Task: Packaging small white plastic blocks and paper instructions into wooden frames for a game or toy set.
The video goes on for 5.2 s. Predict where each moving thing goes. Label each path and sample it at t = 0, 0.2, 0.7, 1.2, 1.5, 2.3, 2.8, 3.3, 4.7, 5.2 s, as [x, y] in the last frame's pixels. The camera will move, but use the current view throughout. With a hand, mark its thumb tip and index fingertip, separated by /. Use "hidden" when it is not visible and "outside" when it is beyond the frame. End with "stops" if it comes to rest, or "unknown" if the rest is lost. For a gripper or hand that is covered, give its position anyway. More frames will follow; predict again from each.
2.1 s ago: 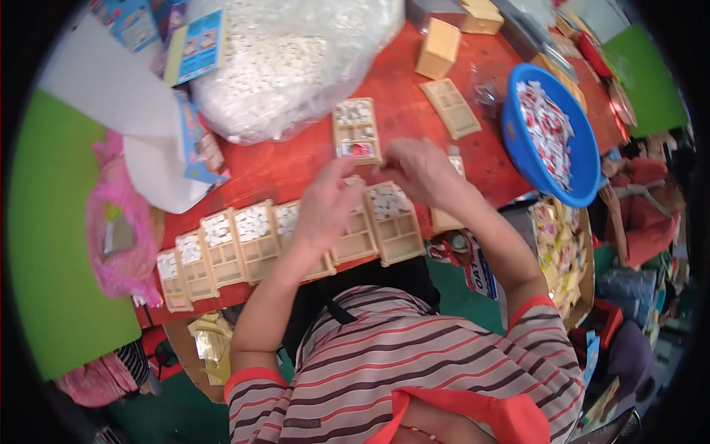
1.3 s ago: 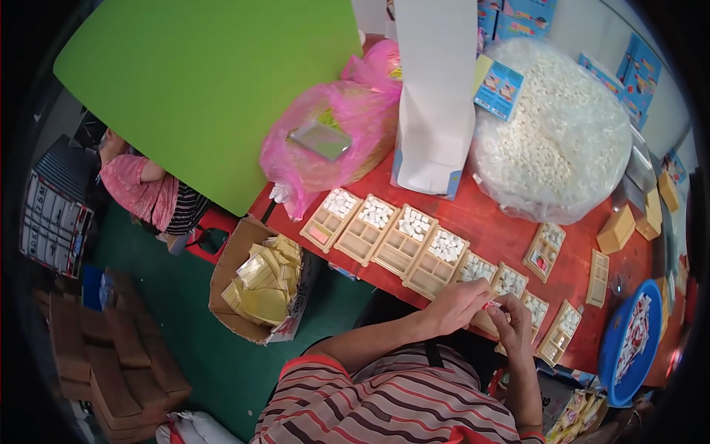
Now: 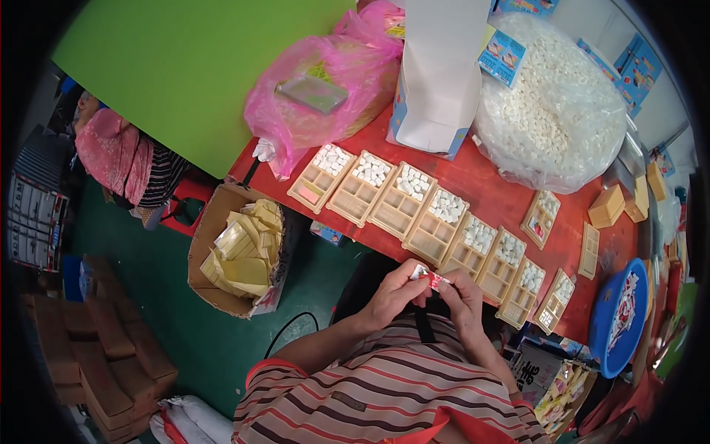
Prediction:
red and white sachet: [430, 277] [417, 276] [460, 254] [454, 250] [454, 254] [472, 238] [470, 229] [482, 188] [482, 171] [482, 171]
left hand: [424, 278]/[431, 276] [412, 278]/[418, 275] [383, 226]/[388, 218] [314, 77]/[316, 73] [320, 76]/[315, 73] [332, 68]/[325, 63] [318, 60]/[313, 59] [321, 61]/[318, 61] [369, 192]/[376, 191] [364, 201]/[372, 199]
right hand: [441, 283]/[437, 288] [430, 282]/[432, 281] [472, 263]/[473, 266] [465, 259]/[468, 259] [466, 262]/[469, 263] [483, 245]/[486, 251] [481, 239]/[484, 238] [495, 194]/[497, 196] [415, 197]/[414, 196] [408, 206]/[409, 206]

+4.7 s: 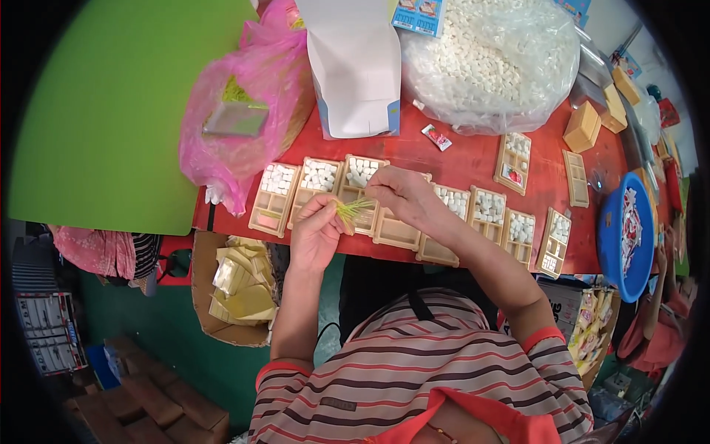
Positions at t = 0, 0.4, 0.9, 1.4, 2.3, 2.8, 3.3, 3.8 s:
bunch of yellow-green plastic strips: [351, 210] [346, 218] [297, 232] [323, 249] [367, 247] [395, 238] [428, 258] [415, 253]
left hand: [325, 202]/[331, 199] [323, 212]/[330, 208] [279, 229]/[283, 223] [302, 244]/[308, 240] [349, 239]/[357, 235] [380, 229]/[386, 223] [414, 249]/[420, 245] [400, 243]/[407, 242]
right hand: [371, 193]/[370, 190] [367, 203]/[370, 201] [370, 214]/[372, 210] [349, 238]/[348, 234] [385, 247]/[388, 243] [446, 233]/[447, 230] [443, 256]/[444, 253] [448, 246]/[449, 243]

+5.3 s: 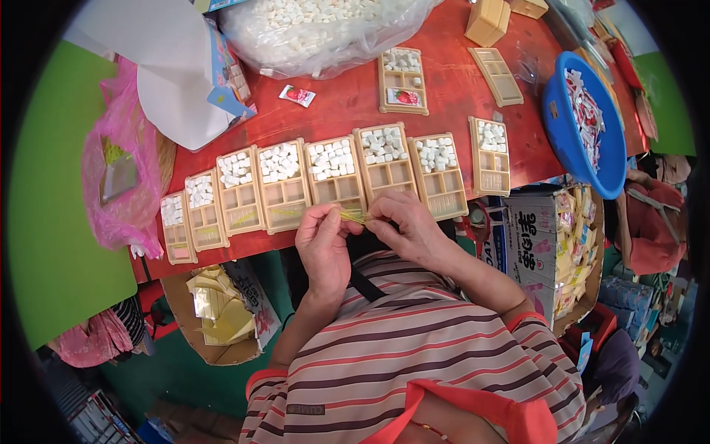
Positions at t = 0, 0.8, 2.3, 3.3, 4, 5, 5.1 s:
bunch of yellow-green plastic strips: [352, 216] [374, 213] hidden hidden hidden hidden hidden
left hand: [328, 211]/[334, 205] [351, 207]/[357, 203] [429, 203]/[434, 185] [168, 191]/[167, 182] [147, 252]/[143, 242] [165, 263]/[159, 257] [166, 267]/[162, 264]
right hand: [373, 224]/[378, 222] [397, 219]/[402, 211] [500, 190]/[503, 185] [415, 179]/[414, 173] [408, 170]/[407, 165] [403, 175]/[400, 172] [397, 181]/[395, 177]

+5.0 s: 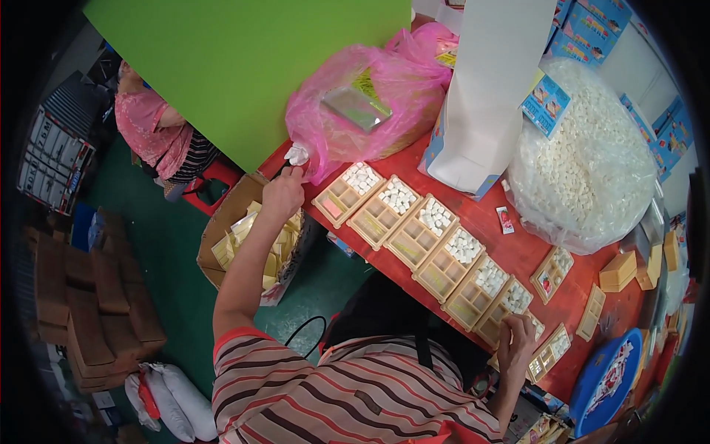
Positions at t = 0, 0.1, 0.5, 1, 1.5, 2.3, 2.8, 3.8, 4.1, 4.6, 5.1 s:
small pink slip: hidden hidden [324, 231] [381, 281] [375, 224] stops
small pink slip: hidden hidden [330, 239] [379, 285] [374, 272] [398, 256] [414, 244] stops
left hand: [296, 185]/[296, 176] [295, 189]/[294, 183] [320, 238]/[327, 229] [376, 281]/[378, 280] [362, 265]/[367, 266] [390, 227]/[395, 215] [408, 57]/[407, 54] [434, 55]/[434, 54] [453, 44]/[455, 46] [455, 71]/[465, 60] [447, 38]/[449, 34]
right hand: [508, 325]/[509, 322] [505, 325]/[507, 323] [392, 278]/[395, 263] [386, 271]/[389, 268] [380, 222]/[387, 219] [411, 257]/[421, 257] [423, 267]/[427, 256] [458, 268]/[458, 253] [470, 268]/[473, 256] [482, 268]/[483, 257] [487, 280]/[489, 269]

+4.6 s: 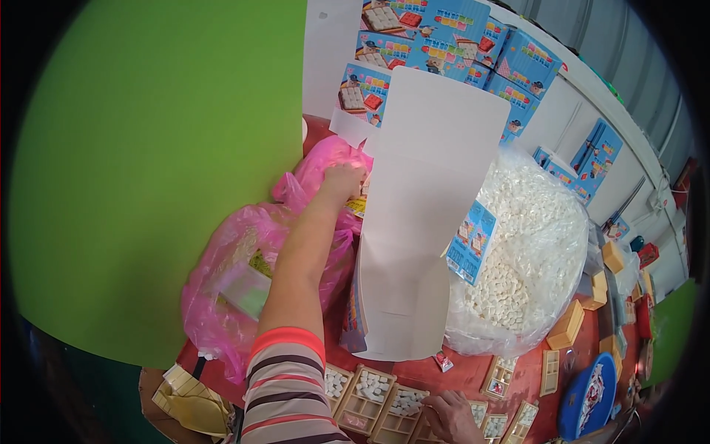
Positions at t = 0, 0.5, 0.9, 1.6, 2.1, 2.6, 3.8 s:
bunch of pink slips: hidden [337, 142] [310, 144] [319, 349] [391, 414] [366, 407] [337, 397]
left hand: [353, 193]/[362, 173] [340, 154]/[343, 147] [320, 151]/[320, 143] [299, 344]/[306, 331] [382, 413]/[383, 402] [357, 405]/[357, 394] [327, 394]/[330, 384]
right hand: [429, 410]/[427, 401] [437, 412]/[435, 404] [428, 423]/[427, 415] [410, 409]/[409, 401] [427, 439]/[428, 431] [407, 433]/[408, 428] [408, 440]/[395, 432]

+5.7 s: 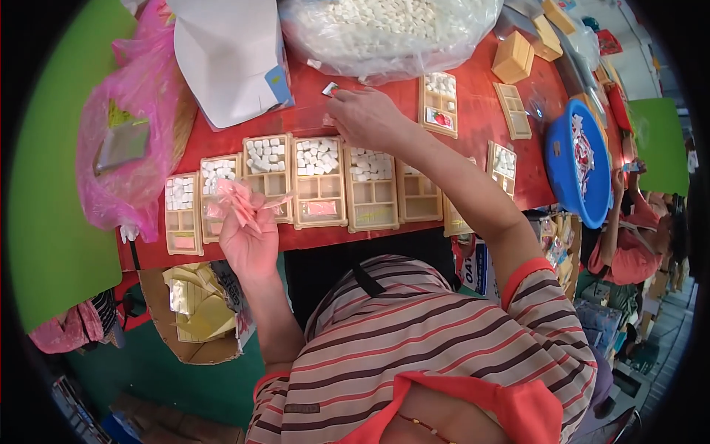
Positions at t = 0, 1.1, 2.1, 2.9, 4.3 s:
bunch of pink slips: [243, 203] [361, 186] [411, 190] [426, 200] [452, 202]
small pink slip: hidden [399, 206] hidden [452, 209] hidden
left hand: [228, 207]/[228, 187] [354, 190]/[356, 170] [406, 192]/[406, 174] [425, 201]/[429, 184] [453, 203]/[457, 188]
right hand: [333, 121]/[338, 117] [422, 217]/[426, 207] [455, 198]/[456, 195] [466, 209]/[471, 208] [513, 181]/[516, 176]

